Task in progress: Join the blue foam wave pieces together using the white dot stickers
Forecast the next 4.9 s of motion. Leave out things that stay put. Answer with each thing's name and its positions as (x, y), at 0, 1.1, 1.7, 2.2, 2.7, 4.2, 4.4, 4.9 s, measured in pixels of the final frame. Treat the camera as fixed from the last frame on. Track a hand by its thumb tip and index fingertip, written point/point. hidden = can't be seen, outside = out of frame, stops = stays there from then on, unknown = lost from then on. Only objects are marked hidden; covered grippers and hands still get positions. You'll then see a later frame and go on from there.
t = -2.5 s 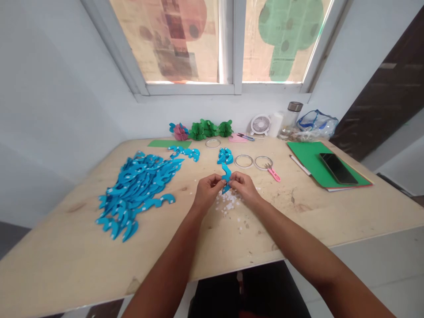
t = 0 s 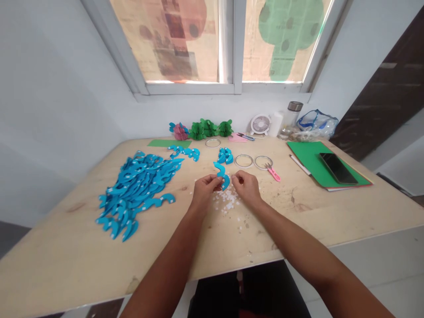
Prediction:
blue foam wave piece: (223, 175) (224, 178) (230, 172) (230, 172) (228, 172) (217, 172) (219, 171) (222, 166)
left hand: (224, 178)/(223, 180) (221, 176)/(223, 178) (227, 181)/(226, 184) (230, 183)/(229, 184) (232, 185)/(231, 183) (227, 183)/(228, 183) (227, 183)/(228, 184) (223, 181)/(222, 180)
right hand: (234, 179)/(234, 184) (227, 179)/(229, 182) (233, 174)/(234, 178) (233, 174)/(234, 178) (231, 175)/(231, 179) (229, 180)/(223, 180) (230, 180)/(226, 180) (231, 181)/(229, 186)

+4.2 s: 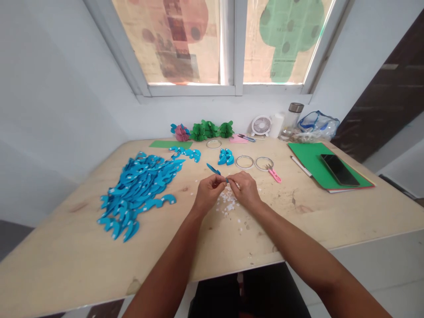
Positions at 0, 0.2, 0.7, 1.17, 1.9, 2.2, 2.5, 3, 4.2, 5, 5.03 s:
blue foam wave piece: (218, 173) (219, 172) (223, 167) (222, 165) (227, 169) (231, 170) (231, 170) (234, 170) (233, 173) stops
blue foam wave piece: (160, 201) (160, 201) (160, 201) (160, 201) (160, 201) (160, 201) (160, 201) (160, 201) (168, 202) (177, 198) (181, 197)
left hand: (228, 184)/(228, 184) (228, 185)/(228, 185) (223, 182)/(223, 181) (221, 180)/(221, 179) (225, 182)/(224, 183) (227, 184)/(225, 184) (227, 186)/(226, 185) (228, 185)/(230, 183) (164, 206)/(172, 199) (182, 202)/(182, 200) (186, 201)/(185, 198)
right hand: (230, 182)/(224, 182) (231, 181)/(226, 181) (232, 182)/(230, 187) (231, 183)/(230, 186) (237, 171)/(231, 176) (237, 171)/(231, 174) (237, 172)/(232, 174) (239, 171)/(236, 173) (237, 173)/(235, 175) (235, 174)/(231, 177) (235, 175)/(231, 177)

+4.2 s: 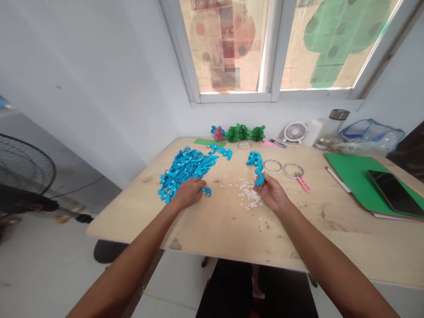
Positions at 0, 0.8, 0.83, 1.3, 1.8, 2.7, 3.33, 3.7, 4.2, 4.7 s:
blue foam wave piece: (259, 173) (258, 175) (258, 174) (255, 177) (253, 180) (260, 174) (260, 172) (257, 174) (256, 177) (253, 179)
blue foam wave piece: (202, 189) (210, 186) (213, 186) (240, 178) (241, 179) (252, 179) (248, 174) (250, 169) (253, 173) (249, 173)
left hand: (199, 191)/(205, 187) (213, 190)/(214, 189) (217, 189)/(216, 187) (241, 180)/(241, 179) (243, 182)/(243, 179) (249, 188)/(246, 189) (247, 180)/(245, 183) (251, 182)/(251, 184) (252, 182)/(254, 181) (251, 182)/(248, 175)
right hand: (263, 174)/(261, 175) (261, 175)/(257, 177) (261, 175)/(257, 177) (259, 176)/(254, 178) (250, 184)/(250, 184) (262, 175)/(263, 176) (263, 174)/(263, 174) (260, 176)/(260, 177) (259, 176)/(259, 177) (256, 177)/(256, 179)

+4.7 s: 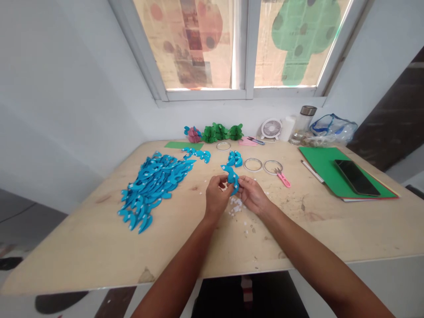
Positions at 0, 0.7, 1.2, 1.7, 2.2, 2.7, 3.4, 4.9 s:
blue foam wave piece: (235, 182) (236, 181) (237, 179) (238, 179) (235, 180) (235, 180) (240, 176) (244, 173)
blue foam wave piece: (231, 176) (228, 176) (228, 177) (229, 177) (228, 175) (228, 174) (234, 174) (237, 169)
left hand: (233, 185)/(229, 178) (227, 181)/(226, 181) (226, 181)/(227, 182) (226, 181)/(225, 182) (231, 185)/(230, 184) (227, 184)/(227, 184) (237, 187)/(238, 189) (235, 195)/(236, 197)
right hand: (238, 180)/(238, 181) (240, 178)/(240, 178) (242, 177)/(240, 178) (242, 177)/(241, 178) (239, 178)/(239, 180) (239, 178)/(238, 180) (244, 175)/(244, 176) (248, 172)/(248, 173)

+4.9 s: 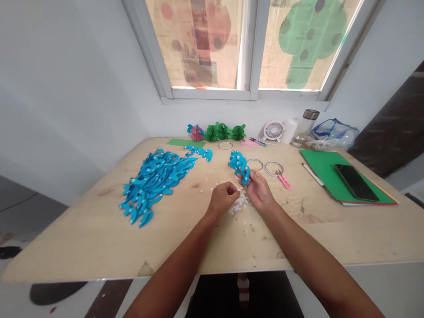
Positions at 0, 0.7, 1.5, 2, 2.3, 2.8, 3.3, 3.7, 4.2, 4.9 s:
blue foam wave piece: (246, 173) (239, 179) (239, 181) (239, 180) (239, 180) (243, 178) (242, 179) (235, 178) (233, 179) (235, 177)
blue foam wave piece: (238, 169) (229, 175) (233, 174) (233, 173) (233, 172) (231, 178) (231, 177) (228, 174) (226, 173) (230, 172)
left hand: (236, 194)/(237, 196) (227, 180)/(228, 176) (227, 180)/(230, 180) (227, 181)/(230, 181) (227, 182)/(229, 181) (226, 184)/(229, 185) (233, 183)/(232, 182) (229, 180)/(227, 181) (226, 178)/(226, 177) (228, 178)/(226, 177)
right hand: (250, 173)/(250, 174) (243, 176)/(243, 178) (241, 178)/(241, 180) (241, 178)/(241, 180) (241, 178)/(241, 180) (245, 176)/(245, 178) (245, 176)/(245, 177) (240, 178)/(241, 180) (238, 180)/(238, 182) (241, 177)/(243, 179)

